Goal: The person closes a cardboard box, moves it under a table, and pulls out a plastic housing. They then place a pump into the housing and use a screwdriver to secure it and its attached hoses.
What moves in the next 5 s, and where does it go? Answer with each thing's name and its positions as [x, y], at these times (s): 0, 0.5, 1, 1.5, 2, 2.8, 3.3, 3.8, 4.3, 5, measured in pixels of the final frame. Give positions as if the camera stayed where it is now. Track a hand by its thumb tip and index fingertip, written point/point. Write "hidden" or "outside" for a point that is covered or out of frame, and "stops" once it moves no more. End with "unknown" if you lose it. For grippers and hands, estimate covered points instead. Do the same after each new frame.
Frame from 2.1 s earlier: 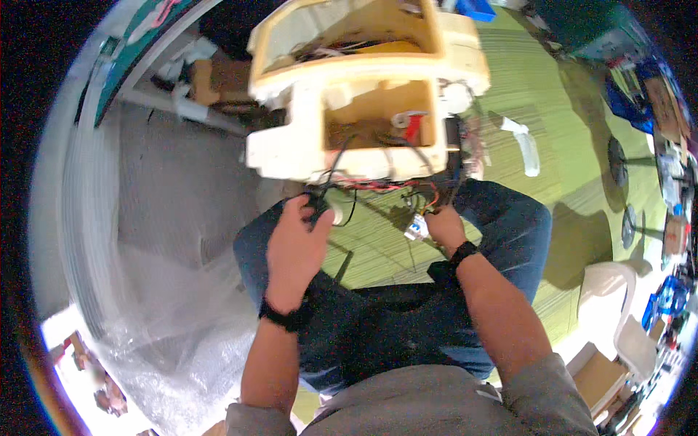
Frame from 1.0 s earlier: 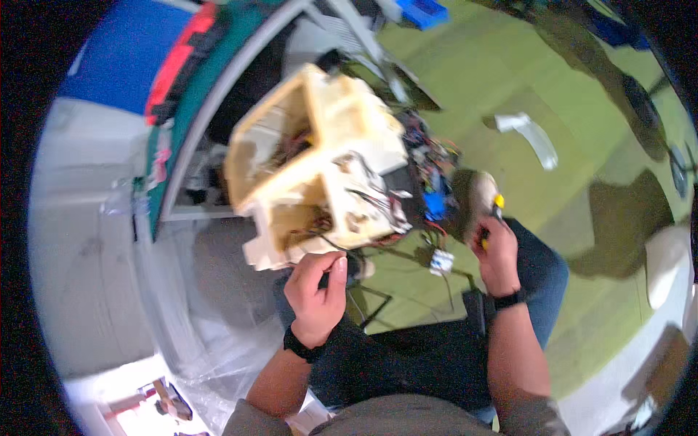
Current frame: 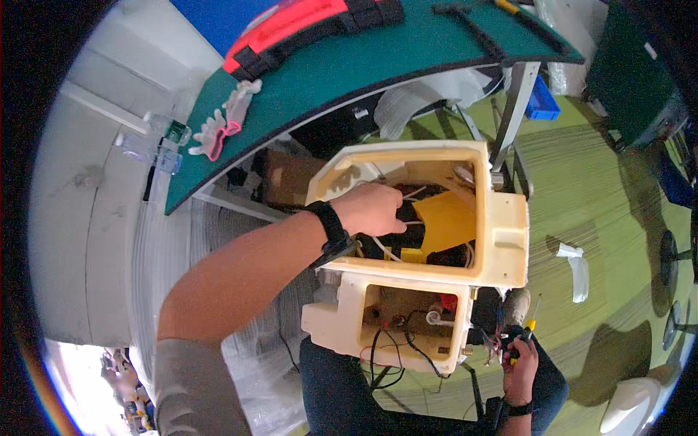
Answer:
yellow and black screwdriver: [527, 331] [525, 330] [523, 331] [523, 328] [519, 328] [517, 328] [555, 346] [536, 340] [484, 322] [414, 305]
black pump with yellow label: [408, 238] [408, 242] [405, 242] [405, 239] [407, 218] [373, 191] [372, 203] [361, 290] [321, 304] [332, 291]
left hand: [397, 227]/[383, 211] [397, 254]/[378, 235] [398, 237]/[390, 223] [386, 227]/[379, 225] [383, 217]/[371, 212] [349, 196]/[341, 190] [337, 218]/[329, 215] [352, 303]/[350, 294] [331, 314]/[305, 255] [352, 305]/[313, 246]
right hand: [517, 339]/[520, 338] [518, 338]/[519, 335] [516, 338]/[517, 336] [516, 338]/[516, 335] [511, 337]/[512, 336] [506, 340]/[509, 336] [528, 343]/[533, 340] [498, 350]/[512, 346] [450, 336]/[463, 337] [405, 317]/[412, 302]

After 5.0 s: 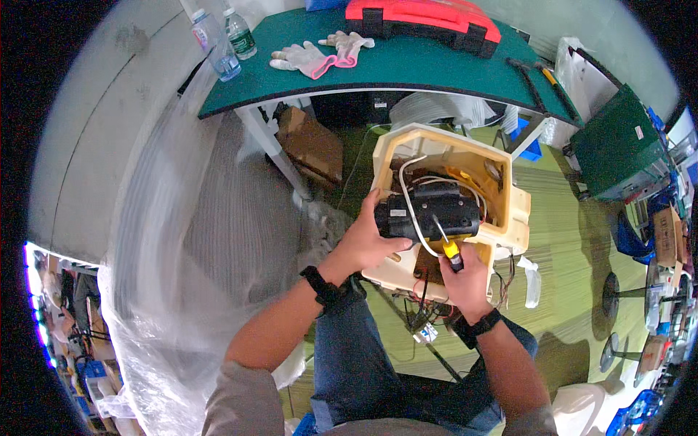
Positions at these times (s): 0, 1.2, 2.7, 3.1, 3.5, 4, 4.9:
yellow and black screwdriver: [452, 252] [527, 184] [519, 317] [491, 272] [494, 254] [495, 243] [510, 214]
black pump with yellow label: [425, 215] [424, 215] [457, 313] [446, 296] [445, 283] [443, 276] [456, 272]
black rubber hose: hidden hidden hidden [495, 310] [468, 308] [459, 303] [467, 306]
left hand: [404, 244]/[376, 189] [407, 242]/[395, 202] [426, 329]/[407, 296] [407, 270]/[410, 304] [399, 271]/[393, 289] [426, 266]/[407, 236] [414, 230]/[416, 238]
right hand: [442, 262]/[451, 249] [514, 200]/[519, 198] [497, 334]/[505, 310] [488, 289]/[495, 271] [483, 269]/[494, 263] [482, 257]/[491, 252] [499, 244]/[511, 231]

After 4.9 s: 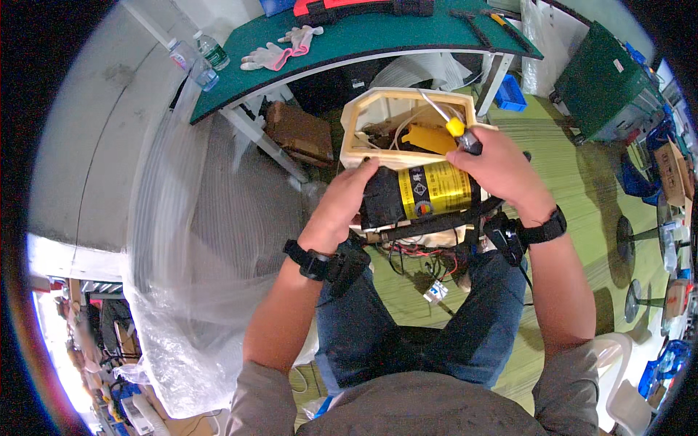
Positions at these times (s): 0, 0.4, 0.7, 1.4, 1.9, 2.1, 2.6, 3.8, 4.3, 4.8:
yellow and black screwdriver: [458, 131] [463, 160] [463, 161] [475, 279] [445, 285] [443, 282] [442, 280] [429, 273] [419, 277] [424, 267]
black pump with yellow label: [420, 193] [424, 207] [424, 207] [424, 210] stops
black rubber hose: [438, 225] [440, 234] [439, 234] [457, 231] stops
left hand: [371, 160]/[380, 171] [389, 181]/[379, 194] [411, 215]/[393, 181] [405, 222]/[397, 191] stops
right hand: [452, 157]/[468, 148] [450, 182]/[457, 181] [450, 178]/[458, 177] [477, 300]/[486, 280] [457, 309]/[463, 289] [457, 307]/[463, 286] [460, 304]/[466, 284] [448, 275]/[455, 269] [437, 295]/[437, 279] [443, 282]/[448, 262]

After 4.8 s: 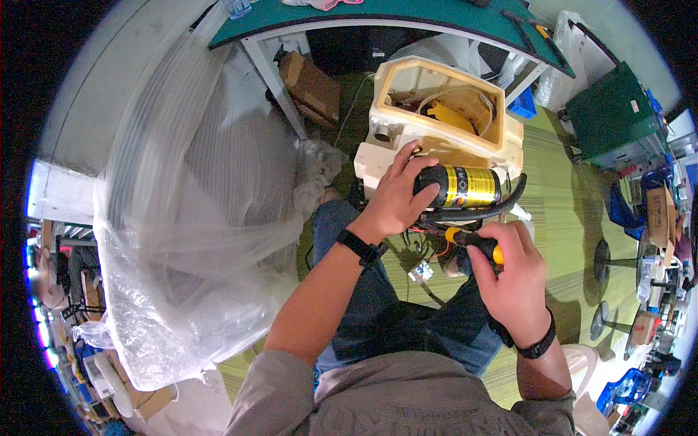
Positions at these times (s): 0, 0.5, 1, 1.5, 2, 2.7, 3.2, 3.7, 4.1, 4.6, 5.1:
yellow and black screwdriver: [460, 237] [464, 236] [467, 243] [469, 241] [476, 241] [484, 252] [513, 243] [553, 157] [514, 137] stops
black rubber hose: [482, 214] [481, 213] [481, 213] [480, 214] [481, 213] [478, 214] [481, 213] [482, 215] [480, 216] [481, 215] [466, 223]
left hand: [433, 189]/[430, 161] [430, 189]/[430, 162] [429, 189]/[430, 161] [428, 190]/[430, 160] [429, 188]/[429, 160] [425, 188]/[425, 159] [425, 191]/[426, 161] [423, 192]/[421, 163] [423, 196]/[422, 166] [423, 201]/[421, 164] [430, 205]/[430, 163]
right hand: [475, 254]/[487, 234] [473, 248]/[490, 228] [471, 255]/[480, 236] [471, 249]/[487, 225] [472, 247]/[489, 226] [466, 265]/[475, 249] [528, 235]/[518, 241] [548, 156]/[544, 158] [502, 144]/[512, 143] [516, 159]/[518, 158] [484, 234]/[493, 215]

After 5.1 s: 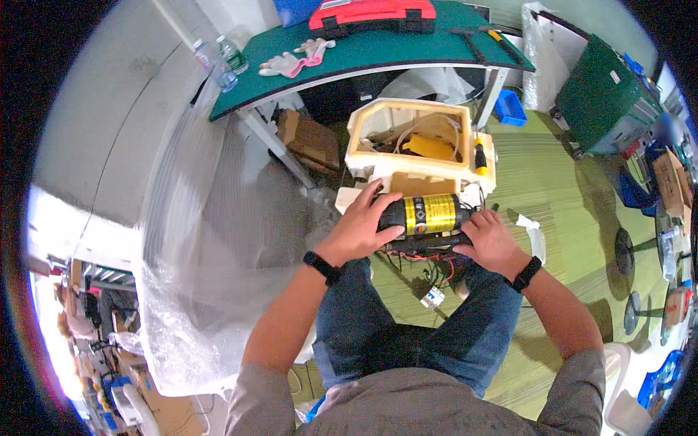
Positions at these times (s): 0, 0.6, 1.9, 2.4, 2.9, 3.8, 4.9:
black rubber hose: [442, 242] [440, 244] [423, 258] [433, 253] [427, 262] [440, 271] [447, 246]
left hand: [400, 232]/[395, 195] [406, 202]/[407, 197] [408, 204]/[410, 205] [408, 199]/[407, 200] [408, 205]/[411, 205] [409, 203]/[411, 203] [404, 196]/[406, 196]
right hand: [461, 249]/[466, 230] [454, 252]/[463, 242] [428, 273]/[448, 270] [435, 263]/[450, 257] [437, 267]/[451, 282] [460, 277]/[449, 302] [476, 259]/[478, 242]

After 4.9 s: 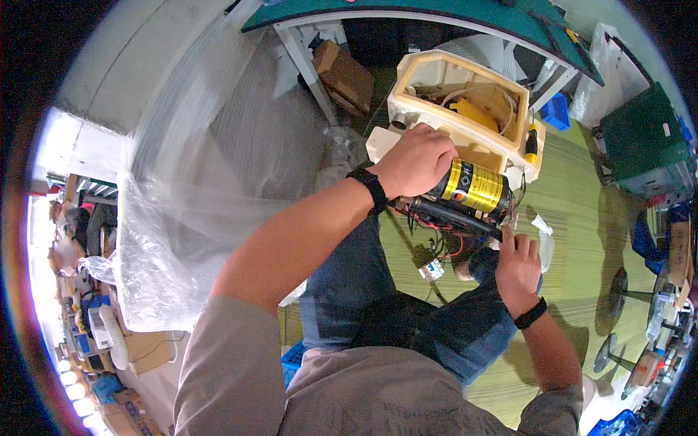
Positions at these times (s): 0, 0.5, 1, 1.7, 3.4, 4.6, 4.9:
black pump with yellow label: [466, 184] [469, 187] [466, 194] [465, 190] [435, 171] stops
black rubber hose: [474, 223] [468, 245] [456, 245] [450, 232] [419, 208] [427, 214] [424, 215]
left hand: [449, 155]/[449, 156] [448, 156]/[450, 157] [451, 160]/[454, 162] [447, 155]/[451, 158] [405, 180]/[442, 147] [431, 147]/[432, 143] [433, 148]/[432, 143]
right hand: [500, 247]/[507, 230] [481, 278]/[494, 279] [483, 278]/[488, 291] [453, 249]/[464, 242] [420, 223]/[430, 226] [433, 201]/[434, 231] [430, 208]/[428, 235]

